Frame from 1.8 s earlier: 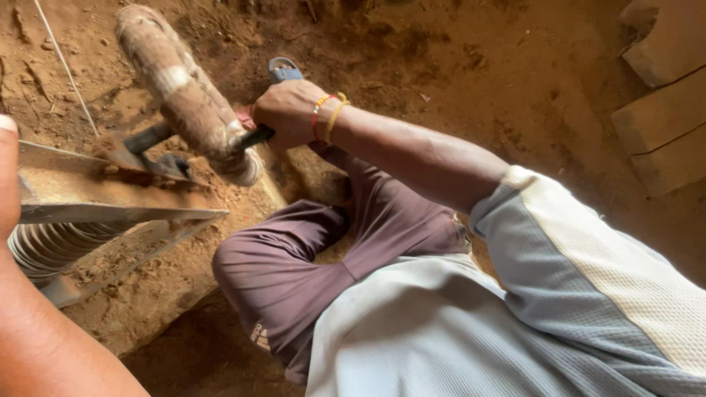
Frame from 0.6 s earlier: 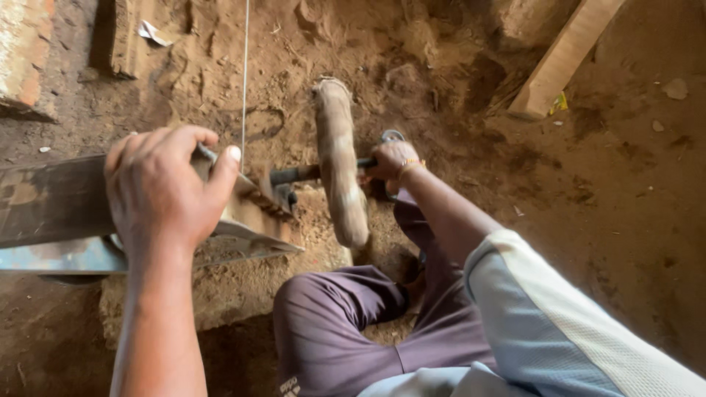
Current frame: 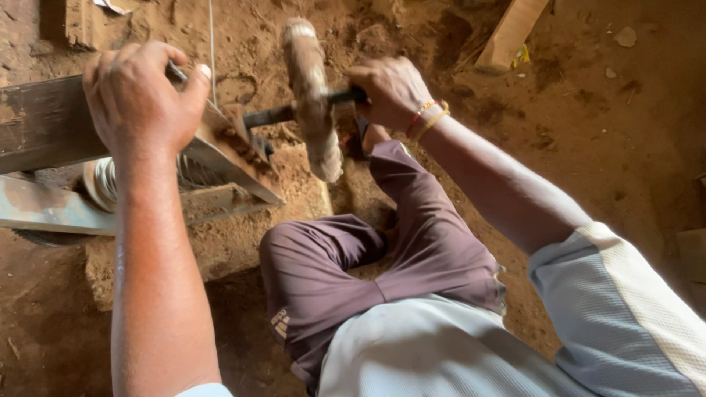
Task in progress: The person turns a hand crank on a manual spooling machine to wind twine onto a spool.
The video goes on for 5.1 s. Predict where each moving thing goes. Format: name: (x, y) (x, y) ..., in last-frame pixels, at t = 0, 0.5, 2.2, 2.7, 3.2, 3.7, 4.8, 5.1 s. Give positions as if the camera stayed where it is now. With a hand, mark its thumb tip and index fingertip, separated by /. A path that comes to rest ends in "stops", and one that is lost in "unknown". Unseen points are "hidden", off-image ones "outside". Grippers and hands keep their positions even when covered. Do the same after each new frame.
twine-wrapped crank wheel with metal handle: (312, 101) (307, 111) (326, 133) (328, 98) (322, 110) (334, 124) (329, 98) (327, 114)
left hand: (191, 68)/(179, 74) (188, 92)/(168, 98) (199, 116)/(179, 112) unknown
right hand: (352, 96)/(360, 91) (327, 38)/(341, 34) (343, 94)/(347, 79) (365, 132)/(369, 118) (340, 81)/(361, 63) (335, 51)/(355, 59) (351, 32)/(373, 39) (329, 22)/(351, 27)

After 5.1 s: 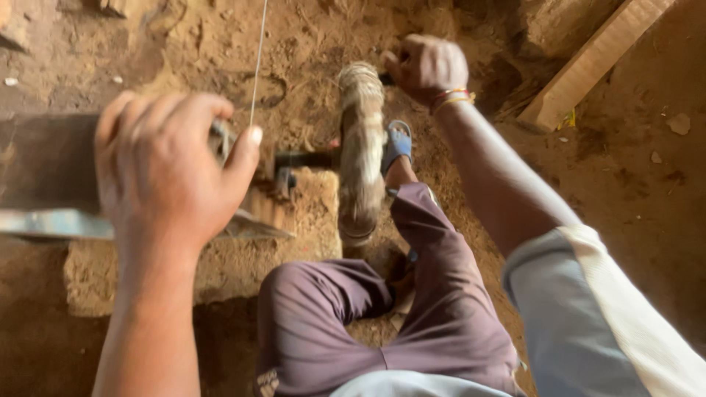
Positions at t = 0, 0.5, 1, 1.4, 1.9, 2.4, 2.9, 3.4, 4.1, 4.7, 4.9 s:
left hand: (255, 127)/(223, 124) (250, 101)/(229, 105) (254, 106)/(228, 103) (255, 122)/(228, 119) (248, 111)/(229, 113) (250, 110)/(229, 111) (249, 131)/(219, 124) (246, 106)/(225, 115) (241, 102)/(221, 101) (248, 131)/(223, 129) (249, 107)/(229, 110)
right hand: (387, 59)/(408, 68) (371, 212)/(384, 212) (404, 130)/(431, 142) (403, 38)/(425, 55) (375, 190)/(389, 195) (390, 187)/(419, 174) (386, 64)/(407, 67) (377, 205)/(391, 206) (388, 88)/(420, 83) (372, 164)/(390, 175) (378, 210)/(391, 216)

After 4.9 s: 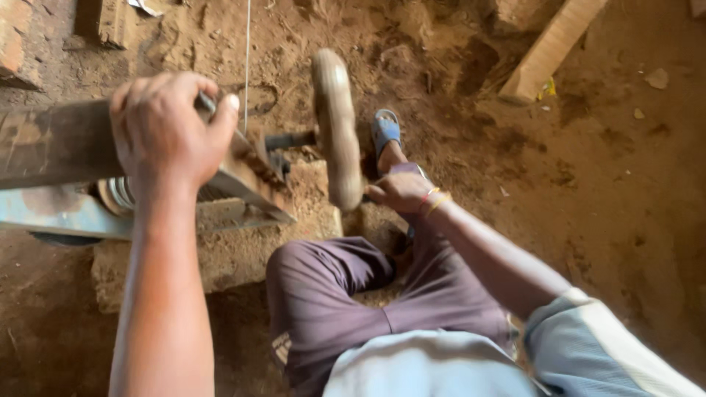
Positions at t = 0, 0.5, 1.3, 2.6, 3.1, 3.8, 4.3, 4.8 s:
twine-wrapped crank wheel with metal handle: (336, 130) (334, 130) (337, 135) (335, 136) (343, 127) (342, 150) (340, 119) (339, 122)
left hand: (229, 100)/(212, 105) (228, 96)/(211, 98) (230, 103)/(214, 109) (221, 102)/(207, 108) (232, 92)/(214, 95) (232, 117)/(210, 115) (226, 85)/(212, 86) (226, 89)/(211, 91)
right hand: (366, 190)/(381, 196) (349, 76)/(381, 76) (366, 190)/(378, 191) (361, 177)/(369, 178) (374, 131)/(397, 122) (356, 95)/(366, 99) (371, 194)/(386, 184) (356, 84)/(386, 68)

